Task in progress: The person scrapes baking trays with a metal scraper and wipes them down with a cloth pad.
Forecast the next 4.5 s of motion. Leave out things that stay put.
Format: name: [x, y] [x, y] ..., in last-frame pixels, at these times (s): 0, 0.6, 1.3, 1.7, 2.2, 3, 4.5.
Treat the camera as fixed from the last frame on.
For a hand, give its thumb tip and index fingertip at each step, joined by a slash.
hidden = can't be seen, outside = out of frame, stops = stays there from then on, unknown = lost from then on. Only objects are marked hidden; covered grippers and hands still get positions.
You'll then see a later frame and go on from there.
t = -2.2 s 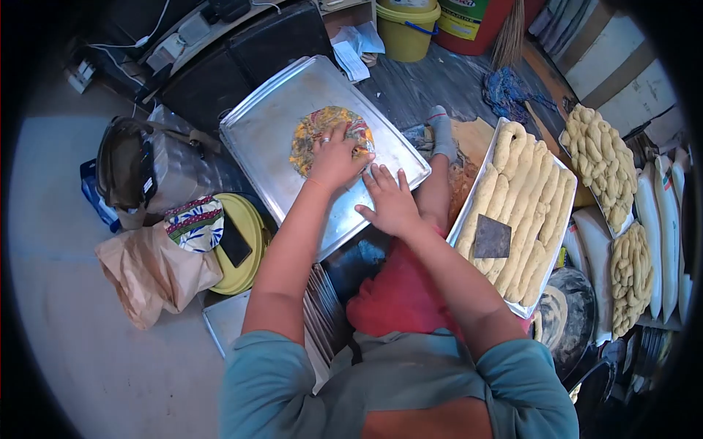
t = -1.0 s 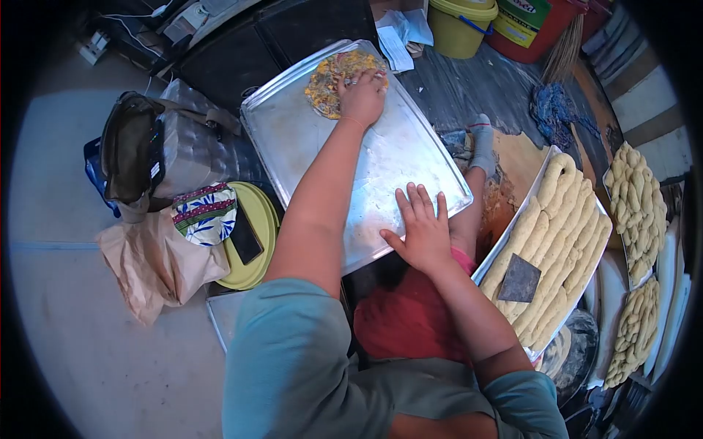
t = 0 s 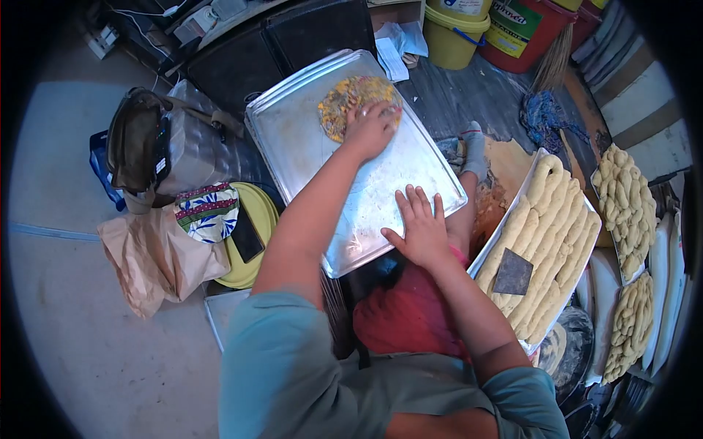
round patterned cloth pad: [358, 109] [297, 144] [299, 166] [289, 162] [282, 141] [310, 204] [309, 102]
left hand: [394, 129]/[397, 116] [318, 126]/[304, 110] [322, 150]/[302, 129] [309, 142]/[283, 129] [291, 118]/[265, 110] [327, 191]/[303, 163] [326, 78]/[301, 70]

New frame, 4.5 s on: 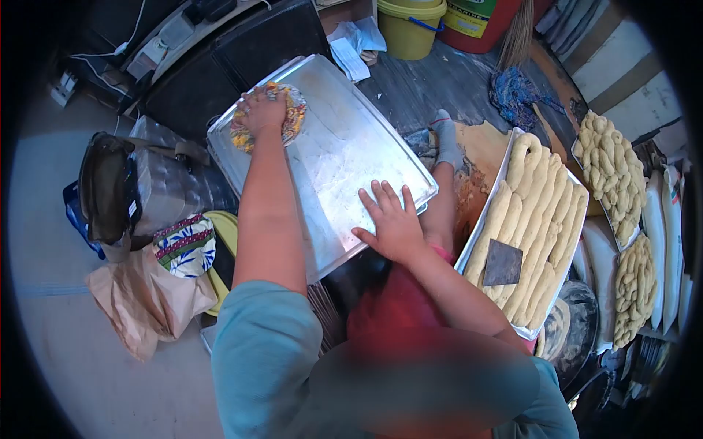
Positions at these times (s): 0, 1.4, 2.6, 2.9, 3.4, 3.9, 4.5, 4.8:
round patterned cloth pad: [269, 117] [299, 277] [320, 328] [275, 279] [293, 214] stops
empty metal baking tray: [209, 338] [209, 338] [209, 338] [209, 338] [209, 338] [288, 383] [297, 387] [286, 385]
left hand: [280, 92]/[255, 88] [286, 277]/[276, 264] [320, 327]/[311, 310] [247, 279]/[234, 263] [280, 303]/[265, 288] [278, 303]/[265, 296] [284, 298]/[276, 293] [279, 298]/[271, 297]

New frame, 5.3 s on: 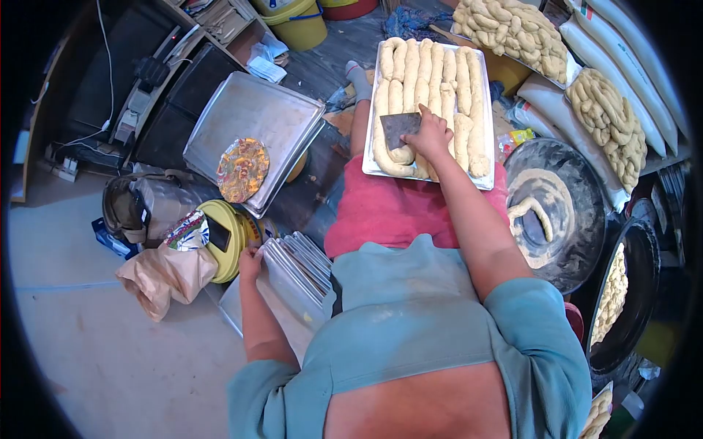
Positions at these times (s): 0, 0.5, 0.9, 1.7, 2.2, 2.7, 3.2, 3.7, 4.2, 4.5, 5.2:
round patterned cloth pad: [243, 169] [243, 169] [243, 169] [243, 169] [243, 169] [239, 161] [183, 220] [331, 220] [210, 175] [348, 213] [311, 183]
dark square metal scraper: [400, 130] [400, 130] [407, 126] [418, 134] stops
empty metal baking tray: [275, 309] [277, 309] [271, 315] [189, 313] [225, 299] [229, 304] [240, 275] [251, 261] [254, 266] [260, 264] [221, 237]
left hand: [260, 252]/[256, 252] [256, 257]/[252, 257] [236, 255]/[236, 262] [80, 390]/[92, 378] [107, 387]/[118, 364] [100, 365]/[111, 338] [110, 336]/[125, 307] [118, 328]/[140, 294] [176, 385]/[190, 340] [151, 337]/[169, 308] [147, 289]/[151, 259]
right hand: [402, 139]/[423, 107] [402, 139]/[412, 102] [408, 126]/[411, 97] [418, 113]/[430, 89] [286, 169]/[273, 163] [254, 159]/[257, 157] [163, 221]/[167, 213] [314, 220]/[316, 206] [200, 177]/[198, 155] [340, 216]/[335, 201] [325, 190]/[304, 164]

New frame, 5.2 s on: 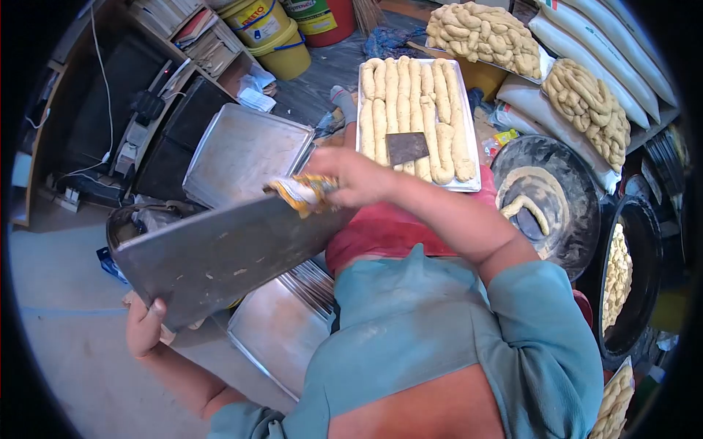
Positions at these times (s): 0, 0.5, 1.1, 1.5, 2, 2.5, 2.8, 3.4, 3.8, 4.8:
round patterned cloth pad: [304, 192] [284, 94] [430, 125] stops
dark square metal scraper: [406, 147] [405, 148] [403, 148] [406, 108] [302, 286] [279, 288] [262, 228] [243, 270] [257, 166] [212, 251]
empty metal baking tray: [225, 258] [215, 238] [245, 247] [238, 246] [230, 234] [231, 230] [233, 230] [231, 236] [230, 241] [230, 235]
left hand: [157, 302]/[160, 277] [129, 275]/[138, 256] [166, 276]/[176, 260] [166, 259]/[168, 238] [167, 226]/[153, 186] [169, 219]/[154, 176] [176, 219]/[157, 174] [174, 233]/[155, 188] [185, 254]/[154, 203] [181, 270]/[153, 211]
right hand: [319, 202]/[298, 180] [282, 95]/[291, 80] [411, 168]/[398, 136] [405, 117]/[405, 106] [335, 300]/[291, 286] [286, 322]/[259, 267] [254, 252]/[249, 206] [239, 288]/[228, 233] [243, 172]/[255, 157] [213, 288]/[193, 219]

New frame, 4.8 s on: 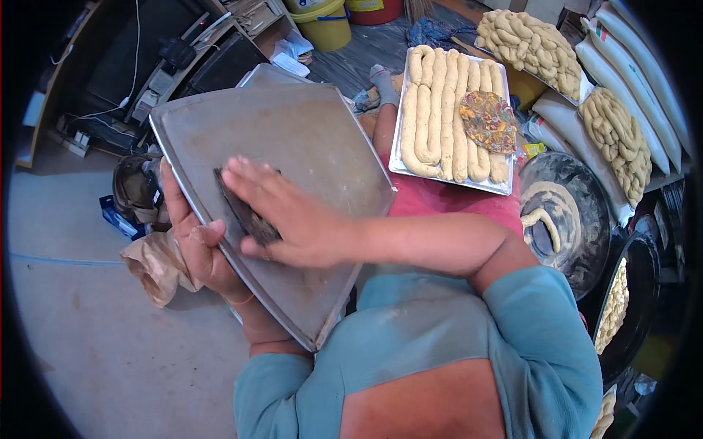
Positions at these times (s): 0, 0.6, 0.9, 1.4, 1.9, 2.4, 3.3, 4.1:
dark square metal scraper: [247, 209] [308, 137] [313, 192] [336, 178] [345, 204] [351, 293] [337, 283] hidden
left hand: [215, 227]/[183, 151] [217, 232]/[173, 160] [206, 217]/[176, 153] [199, 213]/[174, 151] [198, 193]/[165, 154] [194, 183]/[161, 147] [197, 183]/[167, 141] [198, 192]/[165, 150]
right hand: [244, 252]/[232, 168] [299, 136]/[312, 119] [307, 214]/[316, 172] [326, 185]/[342, 161] [340, 221]/[347, 188] [378, 326]/[331, 270] [352, 313]/[313, 245] [368, 177]/[372, 176]

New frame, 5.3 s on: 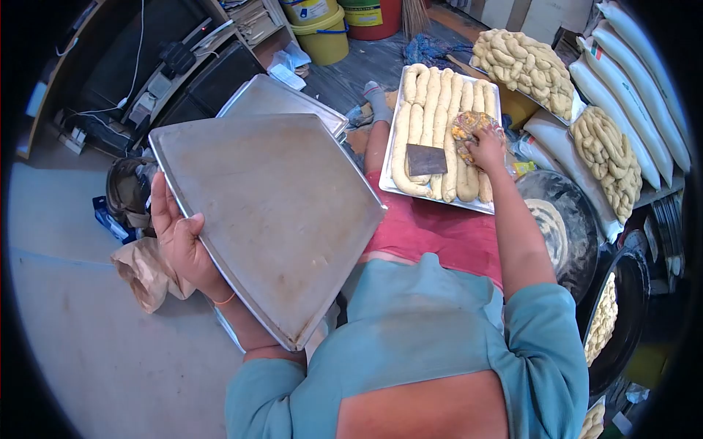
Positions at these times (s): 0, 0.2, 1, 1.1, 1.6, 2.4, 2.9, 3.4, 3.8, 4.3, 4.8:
round patterned cloth pad: [475, 135] [472, 137] [477, 137] [481, 134] [280, 145] [347, 243] [333, 250] [354, 210] [274, 154] [340, 110] [361, 202]
empty metal baking tray: [272, 211] [268, 211] [265, 206] [266, 205] [306, 192] [299, 175] [315, 162] [291, 183] [311, 190] [303, 190] [286, 193]
left hand: [193, 219]/[160, 173] [194, 214]/[162, 169] [197, 207]/[172, 158] [196, 205]/[171, 159] [234, 166]/[217, 107] [234, 137]/[209, 93] [245, 123]/[238, 92] [215, 155]/[202, 114] [238, 188]/[215, 121] [255, 243]/[206, 161] [224, 219]/[189, 152]
right hand: [471, 141]/[478, 133] [478, 122]/[484, 121] [475, 130]/[481, 131] [482, 115]/[484, 116] [282, 125]/[278, 101] [340, 254]/[327, 202] [271, 265]/[242, 179] [343, 199]/[358, 182] [246, 162]/[251, 82] [340, 91]/[349, 83] [356, 189]/[369, 177]

